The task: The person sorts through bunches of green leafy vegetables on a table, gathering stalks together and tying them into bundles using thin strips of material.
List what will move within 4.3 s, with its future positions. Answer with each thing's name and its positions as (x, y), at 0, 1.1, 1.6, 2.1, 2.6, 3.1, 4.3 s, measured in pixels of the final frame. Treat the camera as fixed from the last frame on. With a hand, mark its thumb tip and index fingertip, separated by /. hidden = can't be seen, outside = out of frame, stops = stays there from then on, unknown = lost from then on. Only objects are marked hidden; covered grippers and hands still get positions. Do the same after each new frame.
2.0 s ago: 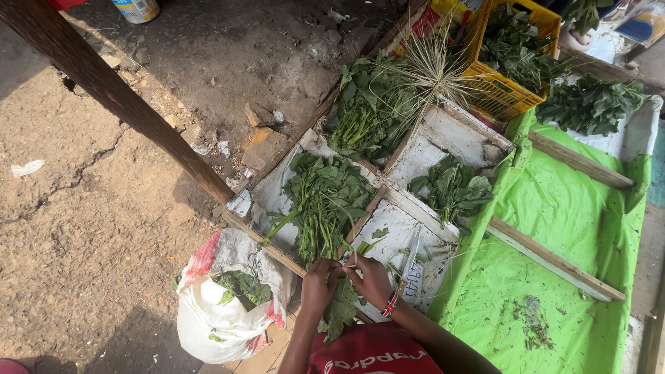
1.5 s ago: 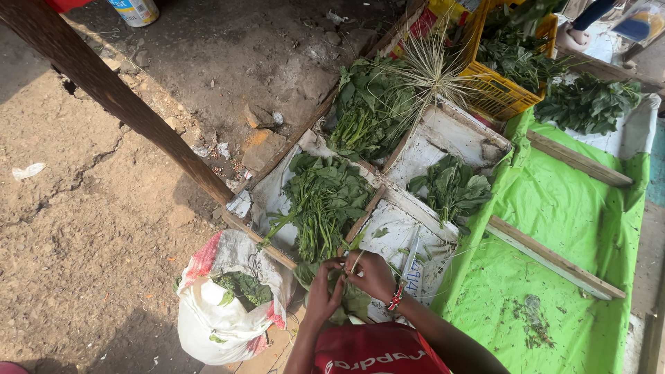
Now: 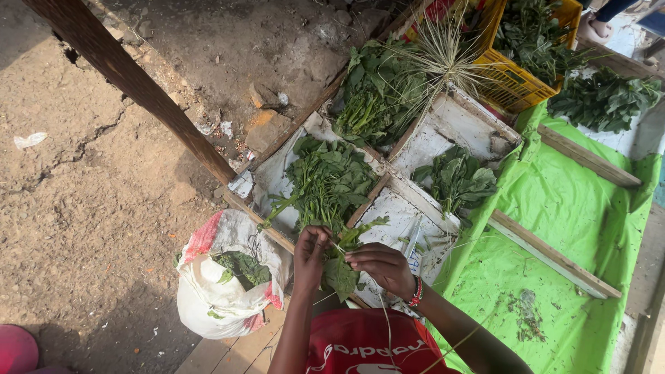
tied bundle of leafy greens: (341, 266) (320, 217) (320, 227) stops
kitchen knife with wooden handle: (409, 244) (409, 244) (410, 233) (414, 230) (429, 226) (428, 243) (378, 221)
thin pale tying strip: (343, 251) (370, 261) (377, 242) (376, 250) (420, 231) (402, 280) (358, 238)
left hand: (326, 236)/(326, 238) (347, 231)/(344, 225) (360, 258)/(357, 252) (373, 254)/(369, 248) (411, 263)/(394, 248) (387, 272)/(381, 269) (336, 237)/(336, 239)
right hand: (361, 270)/(355, 267) (366, 275)/(368, 266) (405, 255)/(406, 255) (399, 252)/(405, 256) (409, 257)/(409, 254) (447, 258)/(444, 253) (395, 223)/(393, 223)

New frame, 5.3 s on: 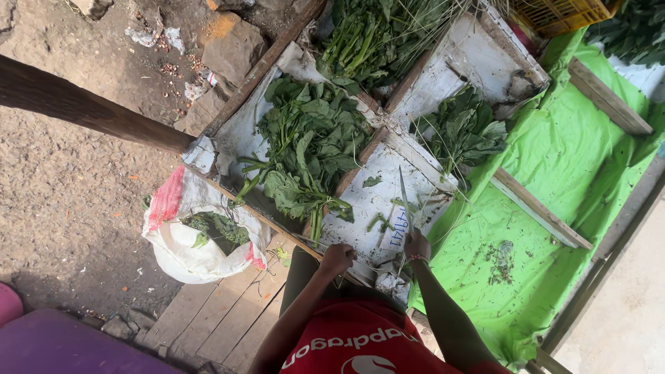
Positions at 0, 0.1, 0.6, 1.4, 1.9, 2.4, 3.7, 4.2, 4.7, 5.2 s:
tied bundle of leafy greens: (299, 195) (299, 195) (307, 196) (437, 189) (477, 149) (473, 140) (481, 128) (451, 112) (439, 102) (421, 99)
left hand: (355, 252)/(356, 258) (361, 256)/(360, 261) (361, 250)/(353, 234) (424, 232)/(419, 222) (426, 240)/(419, 229) (398, 244)/(391, 238) (446, 166)/(443, 165) (449, 150)/(444, 159) (425, 142)/(412, 147) (418, 142)/(410, 143)
right hand: (402, 227)/(411, 224) (385, 220)/(397, 209) (340, 210)/(343, 197) (439, 215)/(435, 218) (463, 189)/(474, 189) (425, 199)/(449, 189) (455, 160)/(464, 166) (486, 156)/(503, 157) (468, 143)/(466, 151) (436, 147)/(445, 151)

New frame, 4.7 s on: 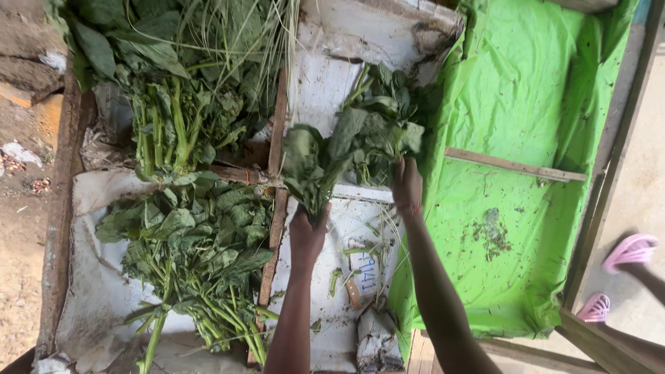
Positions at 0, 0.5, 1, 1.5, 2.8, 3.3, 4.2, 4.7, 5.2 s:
tied bundle of leafy greens: (317, 164) (289, 175) (294, 162) (275, 181) hidden hidden hidden hidden hidden
bundle of dark leafy greens: (387, 135) (390, 122) (388, 125) (316, 143) (391, 124) stops
thick green stalk: (159, 324) (159, 324) (159, 324) (159, 324) (159, 324) (160, 319) (120, 295) hidden hidden
left hand: (331, 205)/(322, 206) (320, 213)/(318, 202) (333, 204)/(330, 192) (336, 212)/(330, 196) (327, 322)/(317, 305) (205, 340)/(175, 336) (148, 334)/(109, 337) (228, 315)/(221, 314) (230, 316)/(230, 316)
right hand: (394, 159)/(397, 166) (364, 161)/(378, 158) (394, 186)/(387, 182) (408, 135)/(414, 142) (338, 316)/(348, 303) outside/(290, 365) (254, 316)/(262, 307) (264, 321)/(265, 323) (287, 328)/(305, 303)

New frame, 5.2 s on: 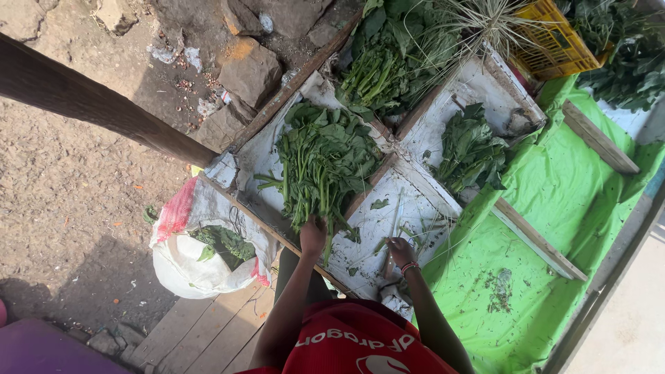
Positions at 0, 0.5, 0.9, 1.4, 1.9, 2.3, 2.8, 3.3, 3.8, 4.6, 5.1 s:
loose bunch of leafy stalks: (326, 206) (320, 211) (328, 232) (337, 230) (338, 239) (334, 241) (329, 237) (324, 237) (329, 227) (296, 252) (287, 256)
left hand: (327, 216)/(321, 220) (321, 238)/(331, 242) (324, 248)/(340, 250) (345, 268)/(346, 263) (337, 270)/(329, 253) (337, 257)/(325, 254) (323, 244)/(335, 242) (318, 241)/(332, 240) (330, 251)/(342, 239) (332, 256)/(332, 247) (330, 256)/(328, 251)
right hand: (378, 230)/(388, 228) (344, 231)/(333, 232) (352, 243)/(337, 247) (346, 260)/(344, 255) (348, 265)/(351, 262) (353, 264)/(345, 255) (364, 260)/(363, 255) (346, 248)/(346, 240) (336, 237)/(346, 232) (341, 270)/(353, 261) (338, 278)/(352, 273)

